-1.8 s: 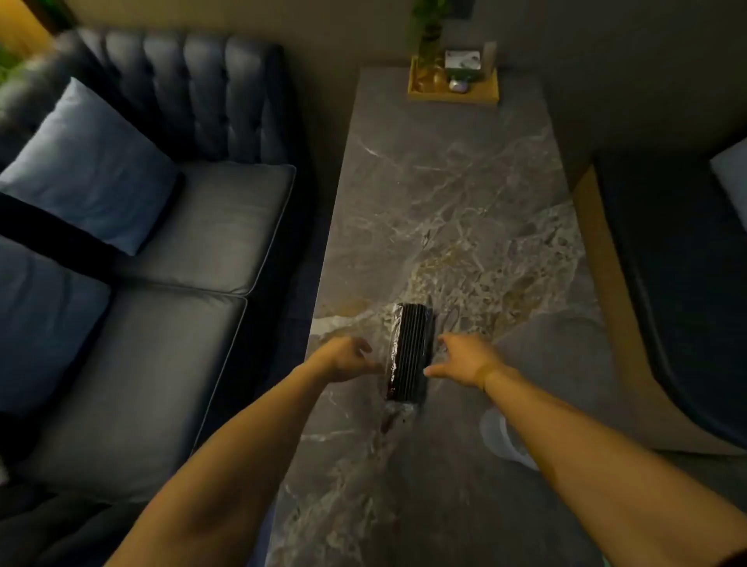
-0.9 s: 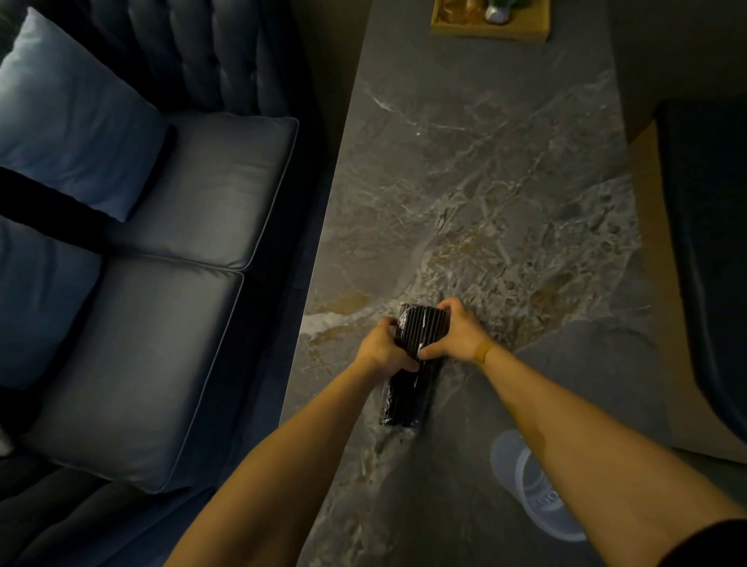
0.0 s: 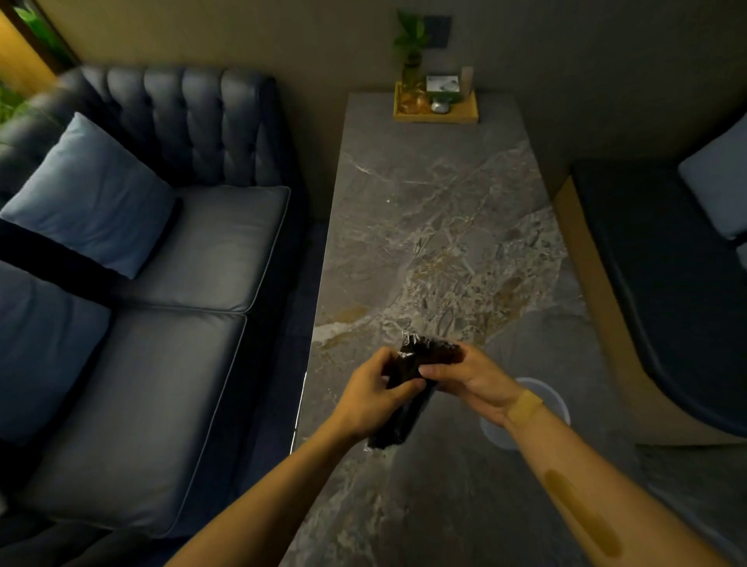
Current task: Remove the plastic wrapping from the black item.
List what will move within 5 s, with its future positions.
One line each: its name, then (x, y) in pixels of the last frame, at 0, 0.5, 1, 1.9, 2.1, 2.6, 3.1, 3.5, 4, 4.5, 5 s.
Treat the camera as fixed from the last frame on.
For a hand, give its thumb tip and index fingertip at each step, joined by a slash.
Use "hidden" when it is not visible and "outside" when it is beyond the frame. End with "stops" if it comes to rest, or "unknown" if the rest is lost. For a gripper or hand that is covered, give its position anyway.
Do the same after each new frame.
bundle of black straws: (409, 395) (448, 405) outside outside outside outside outside outside outside (629, 564) outside
clear plastic wrapping: (409, 393) (458, 374) outside outside outside outside (658, 544) (666, 560) (645, 560) (648, 540) outside
left hand: (421, 382)/(409, 369) (461, 409)/(450, 395) (652, 519)/(646, 467) outside/(731, 500) (683, 538)/(703, 489) (648, 433)/(647, 470) (677, 461)/(678, 462) (696, 496)/(669, 462) (601, 455)/(633, 457) (594, 450)/(627, 466) (700, 535)/(643, 512)
right hand: (419, 371)/(407, 349) (441, 373)/(438, 359) (640, 466)/(608, 453) (709, 537)/(641, 515) outside/(627, 531) outside/(626, 544) (686, 465)/(662, 453) (686, 467)/(655, 467) (688, 486)/(657, 477) (727, 546)/(682, 486) (654, 528)/(645, 529)

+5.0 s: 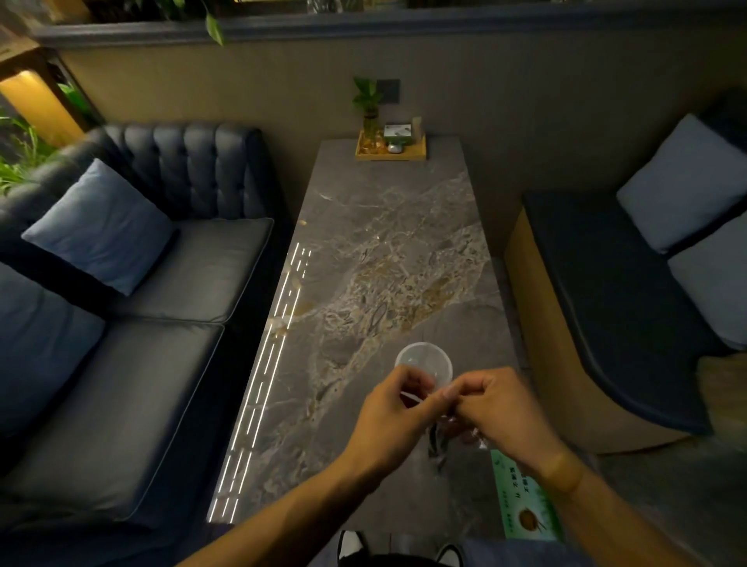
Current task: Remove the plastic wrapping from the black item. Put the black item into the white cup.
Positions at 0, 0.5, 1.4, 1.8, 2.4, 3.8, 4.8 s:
bundle of black straws: (437, 440) (426, 433) (406, 387) (442, 389) (440, 371) (331, 396) (322, 369)
clear plastic wrapping: (440, 435) (434, 419) (432, 373) (447, 360) (454, 336) (355, 368) (347, 363)
left hand: (455, 389)/(435, 389) (418, 383)/(422, 387) (415, 318)/(415, 325) (420, 308)/(419, 315) (381, 393)/(358, 365) (289, 395)/(289, 380) (295, 352)/(293, 341)
right hand: (441, 399)/(435, 400) (448, 377)/(441, 390) (489, 430)/(464, 336) (424, 394)/(425, 356) (433, 348)/(430, 337) (432, 330)/(433, 334) (437, 348)/(436, 354)

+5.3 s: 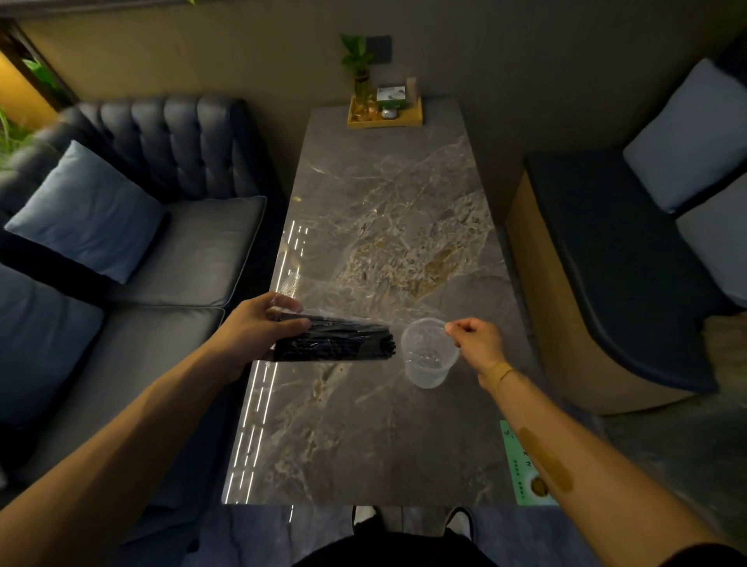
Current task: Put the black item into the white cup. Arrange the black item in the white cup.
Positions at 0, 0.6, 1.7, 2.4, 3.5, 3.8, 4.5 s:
bundle of black straws: (333, 340) (363, 336) (420, 341) stops
clear plastic wrapping: (356, 332) (361, 324) (384, 280) (366, 288) (370, 264) (404, 277) (300, 358)
left hand: (307, 323)/(303, 311) (306, 297)/(306, 298) (355, 239)/(354, 244) (319, 245)/(316, 248) (286, 292)/(287, 286) (337, 340)/(333, 332) (269, 363)/(275, 357)
right hand: (447, 327)/(446, 332) (447, 326)/(445, 330) (456, 329)/(452, 333) (450, 321)/(449, 326) (453, 265)/(484, 262) (411, 273)/(413, 272) (311, 321)/(309, 327)

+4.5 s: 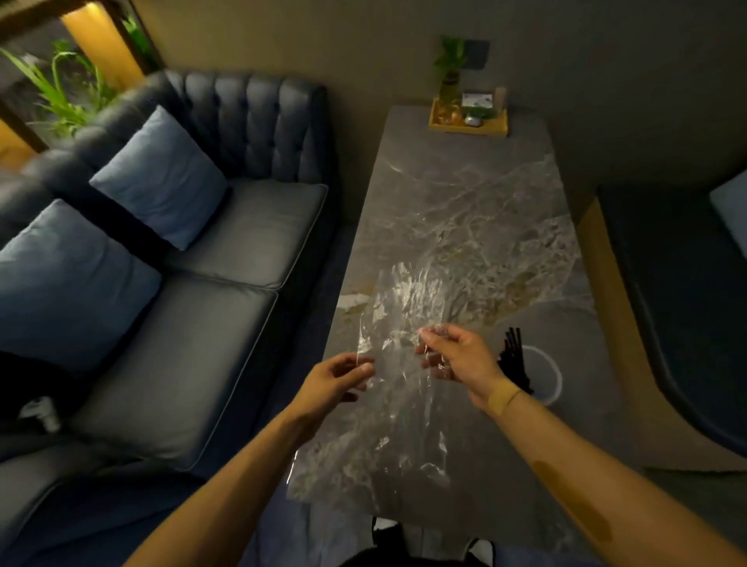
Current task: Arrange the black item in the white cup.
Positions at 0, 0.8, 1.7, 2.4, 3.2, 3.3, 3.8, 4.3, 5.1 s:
bundle of black straws: (515, 365) (515, 365) (515, 365) (515, 365) (523, 381) (522, 380) (519, 372) (516, 366) (532, 377)
clear plastic wrapping: (403, 368) (375, 394) (385, 388) stops
left hand: (372, 368)/(374, 362) (347, 390)/(344, 394) (385, 389)/(386, 385) (511, 405)/(496, 326) (530, 395)/(531, 348) (531, 397)/(533, 347) (514, 378)/(515, 342) (482, 367)/(492, 340) (542, 388)/(523, 327)
right hand: (422, 333)/(418, 338) (411, 399)/(410, 397) (455, 419)/(457, 410) (567, 421)/(572, 361) (526, 414)/(527, 339) (525, 414)/(522, 339) (500, 392)/(502, 348) (502, 375)/(500, 347) (531, 427)/(555, 337)

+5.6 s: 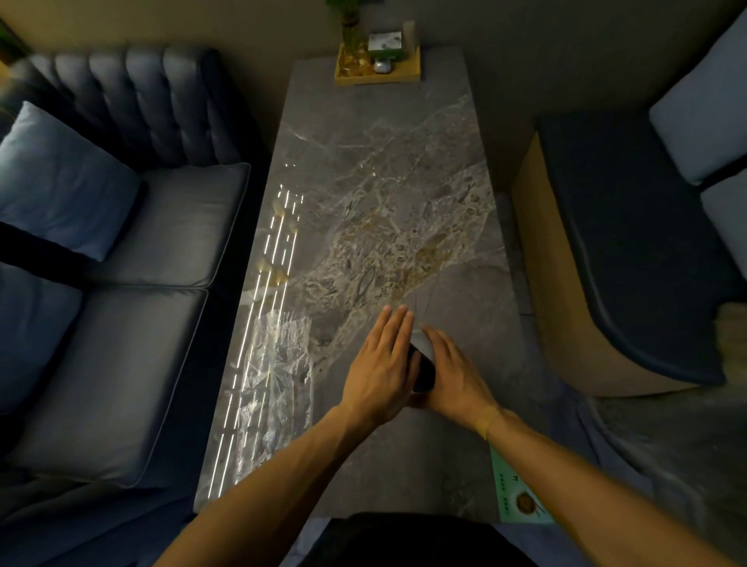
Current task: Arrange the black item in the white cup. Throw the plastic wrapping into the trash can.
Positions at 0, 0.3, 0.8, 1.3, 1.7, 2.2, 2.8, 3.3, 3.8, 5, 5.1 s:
bundle of black straws: (421, 371) (422, 371) (413, 362) (414, 361) (413, 362) (411, 362) (397, 351) stops
left hand: (419, 351)/(408, 312) (423, 356)/(418, 309) (413, 333)/(394, 320) (405, 329)/(396, 335) (411, 329)/(395, 331) (413, 363)/(398, 317) (387, 387)/(363, 349) (393, 379)/(385, 352) (398, 378)/(384, 344) (202, 455)/(207, 444) (197, 448)/(202, 440)
right hand: (399, 397)/(423, 325) (395, 399)/(426, 328) (391, 399)/(424, 329) (390, 399)/(424, 330) (389, 399)/(424, 330) (394, 396)/(426, 330) (388, 397)/(424, 326) (391, 399)/(423, 325) (391, 397)/(420, 316) (331, 446)/(340, 424) (320, 447)/(333, 426)

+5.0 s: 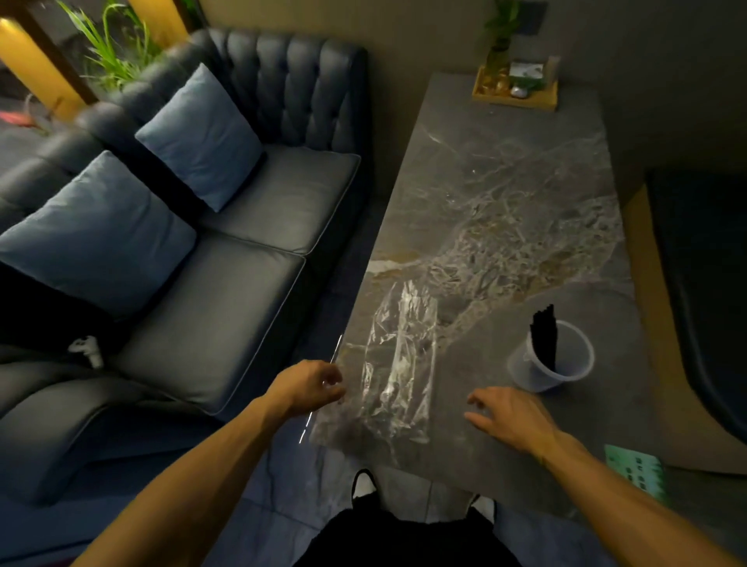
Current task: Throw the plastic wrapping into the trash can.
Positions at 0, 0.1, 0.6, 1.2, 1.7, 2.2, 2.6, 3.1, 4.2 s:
clear plastic wrapping: (400, 360) (400, 360) (400, 360) (401, 358) (422, 342) (438, 355) (502, 485) outside hidden
left hand: (344, 388)/(342, 381) (340, 381)/(336, 376) (361, 376)/(351, 361) (370, 366)/(372, 365) (383, 352)/(381, 354) (393, 354)/(379, 351) (498, 434)/(537, 409) outside outside
right hand: (465, 411)/(467, 396) (454, 410)/(460, 396) (423, 387)/(440, 356) (419, 368)/(428, 368) (453, 345)/(457, 347) (482, 351)/(479, 349) (553, 484)/(551, 479) outside unknown

